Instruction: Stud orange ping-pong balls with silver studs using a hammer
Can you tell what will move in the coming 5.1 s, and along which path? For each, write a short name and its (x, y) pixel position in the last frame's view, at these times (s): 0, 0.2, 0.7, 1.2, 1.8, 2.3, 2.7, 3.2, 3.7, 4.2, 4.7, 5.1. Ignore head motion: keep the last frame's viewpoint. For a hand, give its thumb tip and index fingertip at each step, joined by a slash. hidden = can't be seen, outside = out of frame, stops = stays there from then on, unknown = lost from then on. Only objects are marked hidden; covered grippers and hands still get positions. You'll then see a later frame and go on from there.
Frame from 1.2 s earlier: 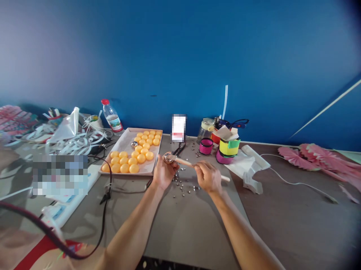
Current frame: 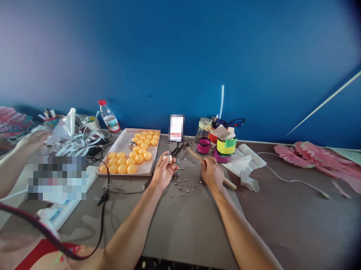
orange ping-pong ball with silver studs: (168, 158) (169, 159) (170, 159) (172, 160) (173, 160) (174, 160) (178, 162) (181, 164) (183, 164) (184, 166) (185, 166) (180, 162)
left hand: (169, 156)/(170, 153) (168, 155)/(171, 153) (166, 155)/(172, 155) (169, 156)/(176, 157) (170, 156)/(175, 157) (176, 160)/(177, 155) (179, 162)/(180, 156) (182, 164)/(183, 157) (185, 166)/(185, 158) (188, 168)/(187, 160) (188, 169)/(187, 161) (181, 163)/(180, 156)
right hand: (203, 162)/(203, 161) (204, 163)/(205, 164) (203, 165)/(202, 161) (198, 170)/(191, 167) (195, 163)/(192, 163) (191, 164)/(192, 165) (192, 163)/(194, 163) (191, 164)/(191, 164) (189, 165)/(189, 166) (189, 166)/(190, 168) (189, 165)/(192, 168) (188, 173)/(186, 168)

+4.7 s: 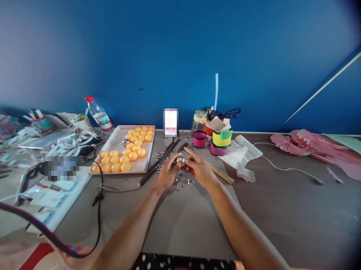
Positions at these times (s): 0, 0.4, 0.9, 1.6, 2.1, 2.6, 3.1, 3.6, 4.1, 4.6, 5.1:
orange ping-pong ball with silver studs: (180, 161) (175, 158) (174, 159) (172, 157) (174, 157) (175, 158) (177, 160) (179, 162) (179, 163) (173, 158) (171, 156)
left hand: (183, 164)/(182, 156) (175, 159)/(174, 152) (176, 159)/(175, 153) (174, 158)/(172, 152) (175, 158)/(173, 152) (176, 159)/(175, 153) (179, 161)/(178, 154) (181, 164)/(181, 156) (183, 165)/(182, 157) (173, 159)/(173, 151) (170, 157)/(171, 150)
right hand: (184, 161)/(187, 163) (184, 168)/(182, 163) (181, 168)/(178, 163) (186, 164)/(181, 165) (184, 162)/(183, 160) (185, 159)/(184, 159) (182, 161)/(183, 161) (182, 164)/(185, 165) (181, 163)/(186, 165) (200, 162)/(198, 157) (202, 157)/(199, 156)

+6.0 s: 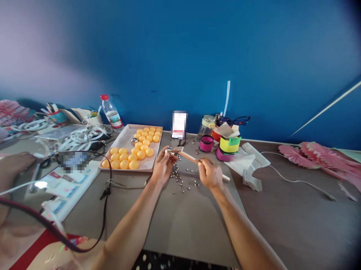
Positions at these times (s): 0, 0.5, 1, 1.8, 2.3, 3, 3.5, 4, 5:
wooden-handled hammer: (197, 162) (205, 158) (210, 166) stops
orange ping-pong ball with silver studs: (169, 152) (172, 153) (174, 153) (181, 158) (184, 159) (185, 161) (184, 159) (179, 157) (183, 159)
left hand: (170, 152)/(169, 147) (171, 152)/(172, 149) (172, 152)/(175, 150) (181, 159)/(181, 152) (185, 162)/(185, 154) (187, 163)/(186, 155) (185, 161)/(185, 154) (179, 156)/(180, 153) (183, 161)/(184, 154)
right hand: (201, 163)/(196, 163) (205, 159)/(203, 156) (206, 163)/(204, 158) (194, 162)/(196, 163) (190, 163)/(190, 164) (190, 163)/(191, 165) (196, 160)/(195, 160) (194, 169)/(190, 168) (197, 159)/(197, 160)

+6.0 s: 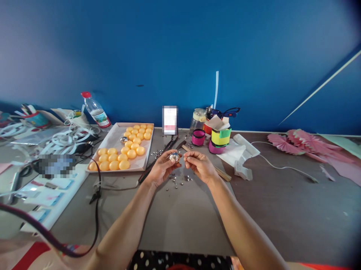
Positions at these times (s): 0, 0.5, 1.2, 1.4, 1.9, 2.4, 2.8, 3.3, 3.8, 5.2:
wooden-handled hammer: (202, 160) (202, 160) (202, 160) (202, 160) (202, 160) (202, 160) (202, 160) (202, 160) (202, 160) (202, 152)
left hand: (175, 160)/(176, 152) (178, 162)/(179, 153) (182, 165)/(181, 155) (183, 164)/(181, 153) (182, 164)/(179, 155) (182, 164)/(179, 155) (179, 163)/(176, 153) (180, 163)/(178, 154) (179, 163)/(179, 155) (172, 156)/(172, 148)
right hand: (187, 157)/(187, 156) (181, 160)/(182, 161) (181, 162)/(186, 162) (184, 159)/(186, 159) (183, 165)/(180, 165) (183, 166)/(180, 167) (186, 158)/(186, 159) (183, 160)/(182, 160) (182, 162)/(184, 162) (201, 152)/(200, 147)

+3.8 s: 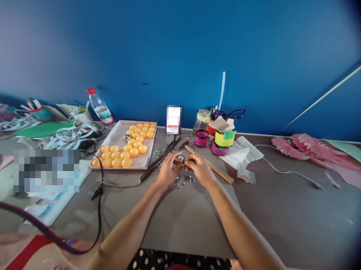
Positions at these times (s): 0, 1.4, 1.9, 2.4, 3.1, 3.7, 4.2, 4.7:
wooden-handled hammer: (205, 161) (205, 153) (192, 158) (191, 159) (191, 157) (190, 158) (187, 159) (192, 158)
orange ping-pong ball with silver studs: (179, 160) (175, 154) (163, 151) (159, 149) (160, 150) stops
left hand: (182, 163)/(182, 155) (175, 155)/(175, 147) (159, 146)/(166, 151) (151, 145)/(163, 150) stops
right hand: (185, 162)/(186, 162) (204, 153)/(203, 148) (195, 158)/(190, 157) (193, 159)/(188, 159) (194, 159)/(189, 159) (194, 160)/(189, 160) (194, 159)/(189, 161) (197, 157)/(191, 158)

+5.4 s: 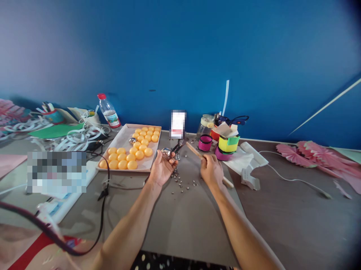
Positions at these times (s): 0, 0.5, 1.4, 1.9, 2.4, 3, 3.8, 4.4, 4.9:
orange ping-pong ball with silver studs: (166, 153) (168, 153) (171, 155) (173, 156) (177, 158) (180, 158) stops
left hand: (160, 149)/(168, 153) (163, 150)/(167, 154) (167, 151)/(171, 155) (169, 153)/(173, 152) (174, 154)/(181, 155) (176, 157)/(181, 153) (181, 162)/(183, 154) stops
right hand: (204, 159)/(202, 157) (206, 161)/(205, 162) (201, 173)/(198, 173) (195, 166)/(191, 166) (190, 162)/(190, 163) (188, 164)/(188, 167) stops

